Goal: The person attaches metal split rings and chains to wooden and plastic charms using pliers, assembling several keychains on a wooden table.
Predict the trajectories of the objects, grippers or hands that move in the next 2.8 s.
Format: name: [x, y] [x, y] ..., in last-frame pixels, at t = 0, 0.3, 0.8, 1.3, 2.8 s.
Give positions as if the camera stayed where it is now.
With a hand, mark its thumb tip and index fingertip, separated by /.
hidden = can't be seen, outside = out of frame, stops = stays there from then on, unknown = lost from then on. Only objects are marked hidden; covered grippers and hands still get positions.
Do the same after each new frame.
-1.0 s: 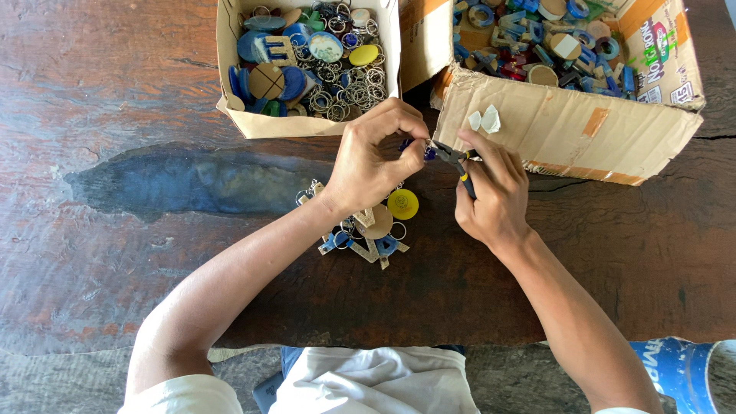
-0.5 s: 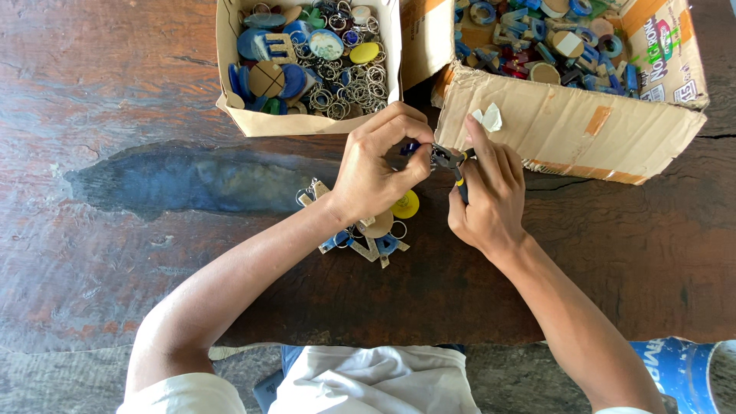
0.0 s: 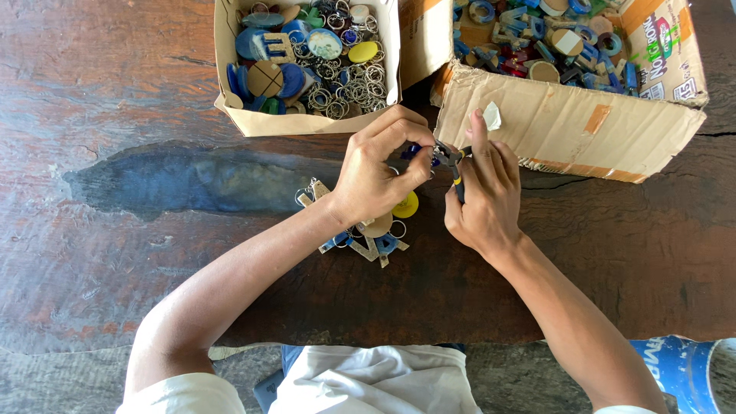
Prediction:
black and yellow pliers: [454, 164] [452, 174] [463, 170] [465, 162] [429, 166]
dark blue charm keychain: [416, 152] [420, 160] [420, 164] [368, 212] [341, 173]
left hand: [431, 147]/[435, 145] [430, 152]/[435, 150] [430, 152]/[433, 154] [391, 201]/[384, 205] [393, 48]/[389, 45]
right hand: [462, 178]/[461, 174] [465, 184]/[449, 188] [456, 186]/[439, 174] [459, 180]/[438, 169] [433, 180]/[417, 169]

